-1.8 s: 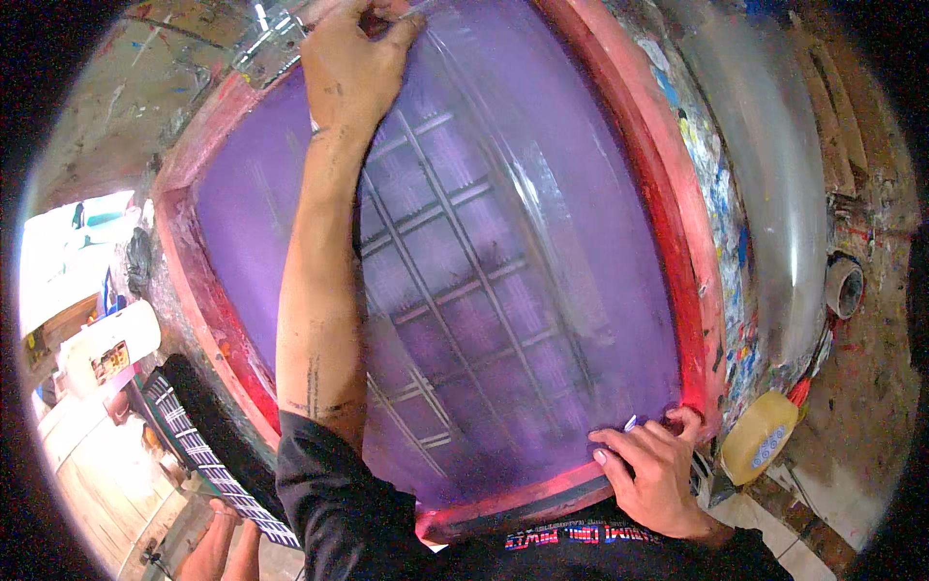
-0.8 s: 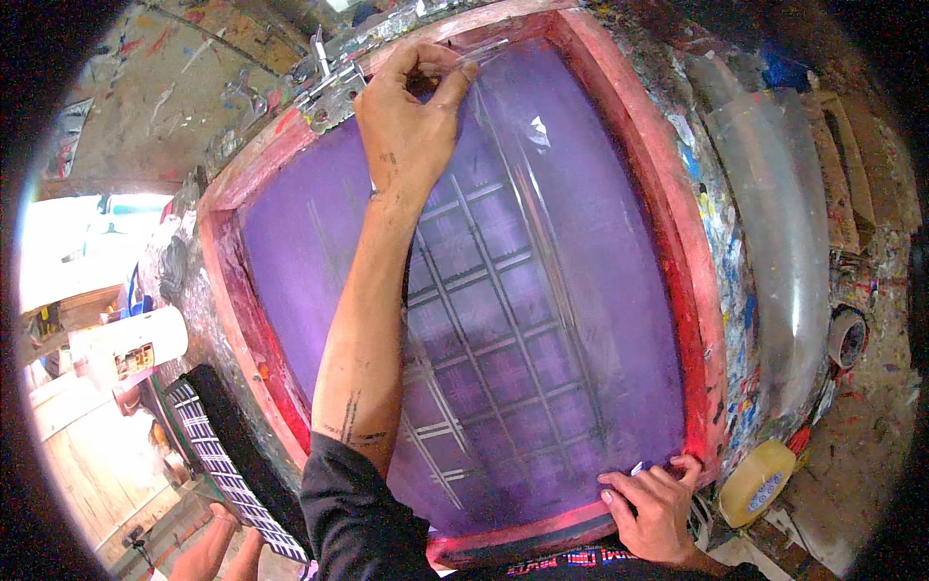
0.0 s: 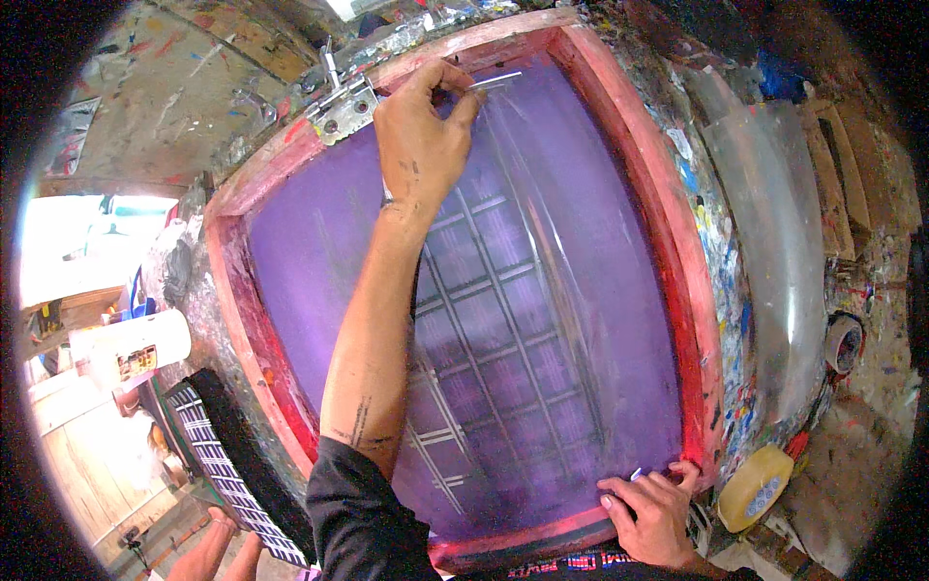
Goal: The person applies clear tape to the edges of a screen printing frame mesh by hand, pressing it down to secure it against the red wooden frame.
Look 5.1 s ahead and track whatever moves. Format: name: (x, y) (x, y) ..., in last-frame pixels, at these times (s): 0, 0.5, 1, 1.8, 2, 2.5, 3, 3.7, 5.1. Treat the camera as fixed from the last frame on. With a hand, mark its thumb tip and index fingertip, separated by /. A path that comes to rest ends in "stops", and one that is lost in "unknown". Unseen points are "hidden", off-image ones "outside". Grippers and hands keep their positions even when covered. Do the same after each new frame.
strip of clear tape: (566, 264) (568, 265) (569, 264) (568, 272) (571, 274) (571, 287) (574, 286) (578, 299) (576, 304)
left hand: (477, 94)/(464, 84) (475, 97)/(463, 88) (478, 96)/(467, 88) (481, 101)/(468, 81) (487, 116)/(445, 60) (500, 163)/(431, 112) (485, 119)/(431, 86) (511, 173)/(449, 106) (580, 374)/(556, 290)

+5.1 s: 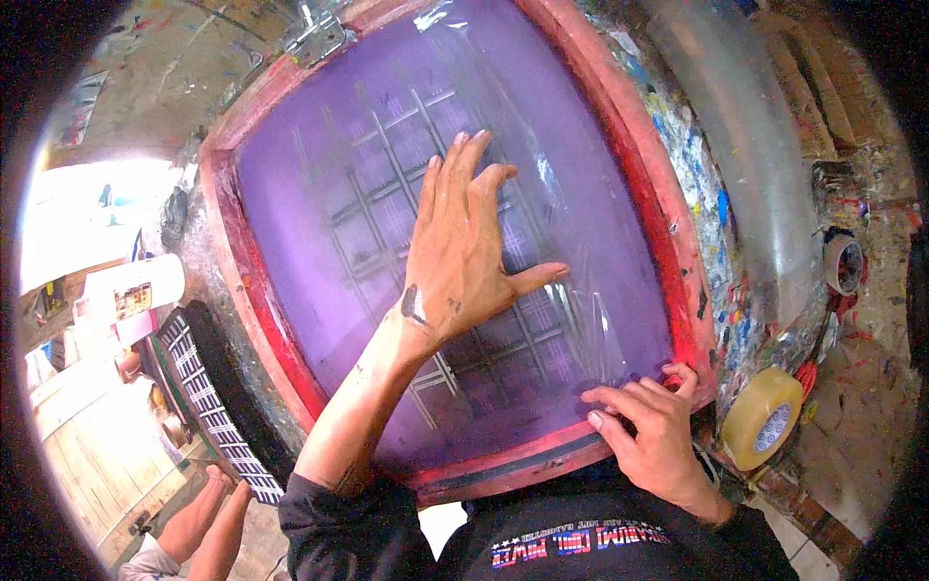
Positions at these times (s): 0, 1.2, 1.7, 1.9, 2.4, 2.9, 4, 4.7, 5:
right hand: (595, 417)/(593, 403) (597, 429)/(593, 409) (591, 423)/(584, 403) (590, 421)/(584, 402) (590, 416)/(586, 398) (588, 418)/(587, 396) (653, 438)/(638, 406) (664, 433)/(650, 416) (663, 431)/(648, 414)

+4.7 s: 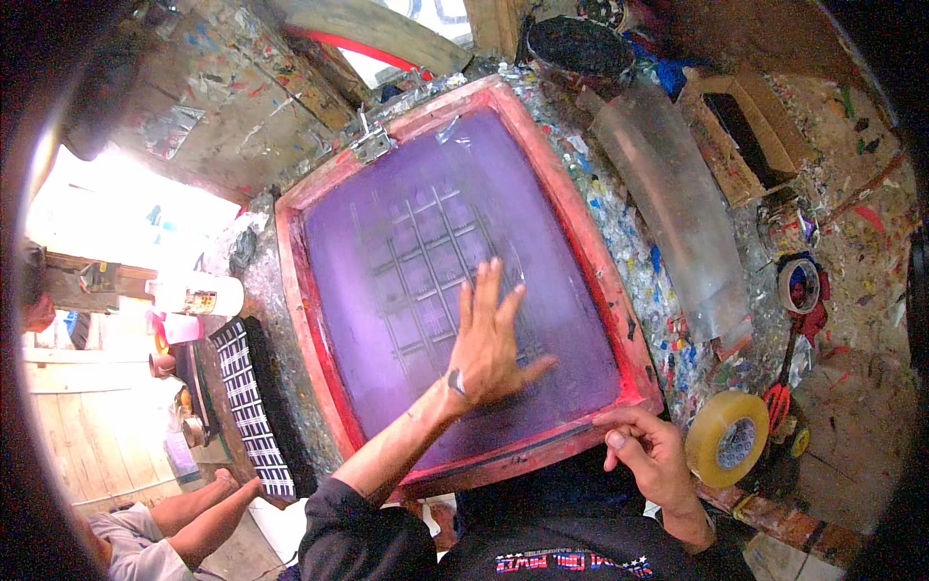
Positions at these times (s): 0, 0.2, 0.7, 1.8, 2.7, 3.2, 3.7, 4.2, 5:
roll of clear packing tape: (727, 439) (727, 439) (727, 439) (727, 439) (727, 439) (725, 433) (688, 463) (652, 545) (732, 432)
strip of clear tape: hidden hidden hidden hidden hidden hidden hidden (453, 499) (520, 386)
left hand: (549, 357)/(518, 289) (549, 395)/(557, 325) (504, 231)/(503, 207) (485, 189)/(453, 134) (520, 281)/(453, 214) (601, 394)/(595, 328) (647, 466)/(655, 450) (259, 396)/(265, 393) (211, 369)/(210, 361)
right hand: (611, 433)/(601, 423) (610, 431)/(599, 421) (621, 414)/(610, 407) (641, 428)/(635, 419) (656, 476)/(646, 458) (704, 464)/(729, 441) (673, 514)/(700, 477) outside/(652, 533) (694, 474)/(713, 456)

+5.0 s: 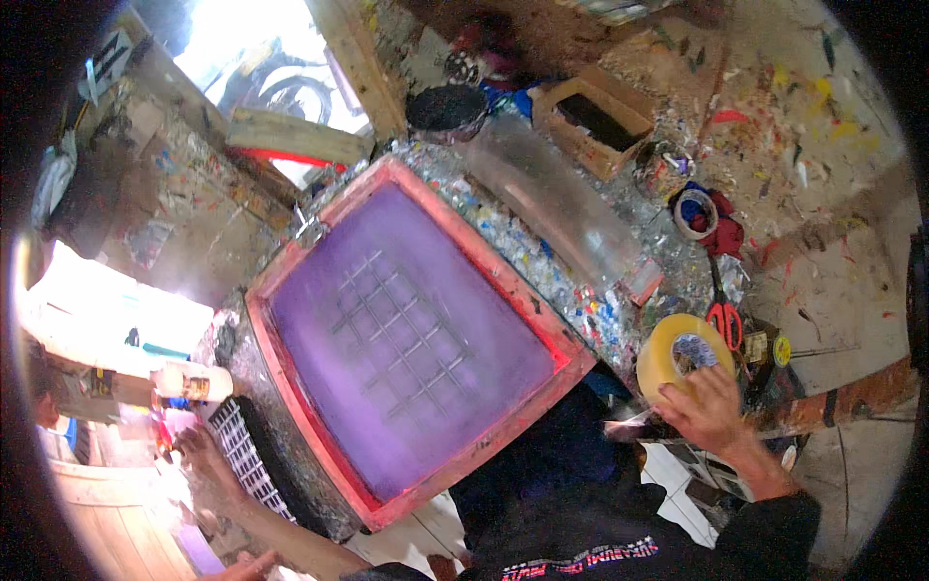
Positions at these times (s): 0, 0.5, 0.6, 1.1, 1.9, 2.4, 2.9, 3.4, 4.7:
roll of clear packing tape: (685, 360) (673, 370) (673, 370) (673, 370) (673, 370) (673, 370) (673, 370) (673, 370) (574, 495)
strip of clear tape: (471, 375) (487, 324) (490, 314) (476, 288) (469, 286) stops
left hand: (215, 438)/(214, 433) (307, 267)/(308, 259) (352, 226)/(351, 220) (384, 209)/(375, 204) (457, 278)/(445, 267) (423, 256)/(388, 215) (448, 305)/(391, 254) (519, 394)/(496, 332) (529, 513)/(528, 508)
right hand: (662, 409)/(667, 382) (638, 444)/(639, 407) (623, 412)/(623, 377) (557, 426)/(552, 391) (511, 422)/(528, 399) (537, 443)/(534, 398) (564, 469)/(559, 443) (610, 457)/(608, 441) (615, 548)/(610, 494)

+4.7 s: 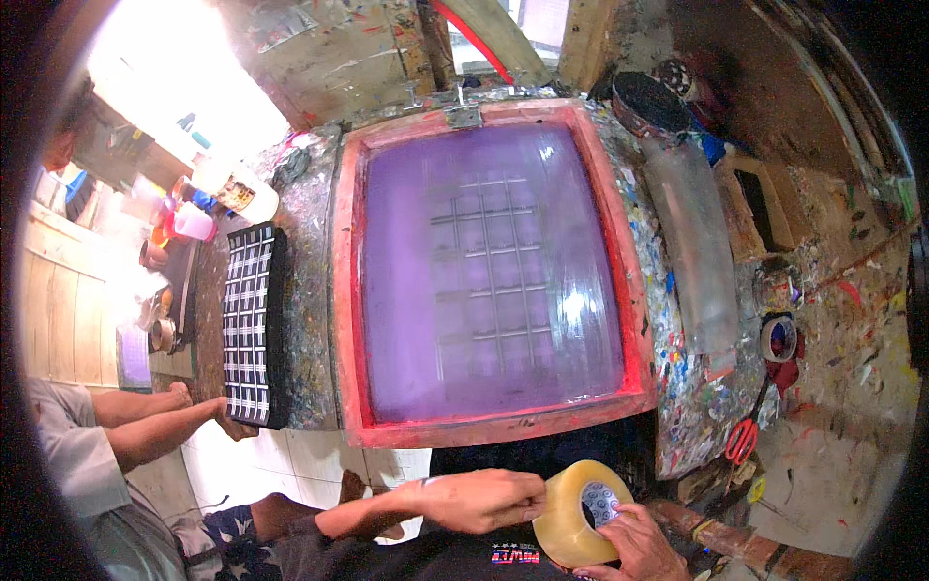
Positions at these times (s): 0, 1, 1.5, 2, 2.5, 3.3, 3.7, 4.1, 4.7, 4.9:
roll of clear packing tape: (584, 514) (604, 548) outside (721, 425) (714, 432) stops
strip of clear tape: hidden (479, 474) hidden hidden hidden (436, 251) (432, 251) (436, 250) stops
left hand: (538, 513)/(533, 505) (366, 389)/(373, 383) (228, 286)/(228, 280) (224, 275)/(225, 266) (281, 183)/(299, 168) (400, 124)/(398, 123) (400, 124)/(392, 120) (424, 141)/(409, 118) (429, 147)/(422, 144) (430, 147)/(424, 143)
right hand: (580, 577)/(602, 527) outside/(609, 533) outside (678, 450)/(703, 424) (595, 461)/(613, 454) (515, 428)/(525, 426) (513, 423)/(524, 417) (472, 411)/(475, 401) stops

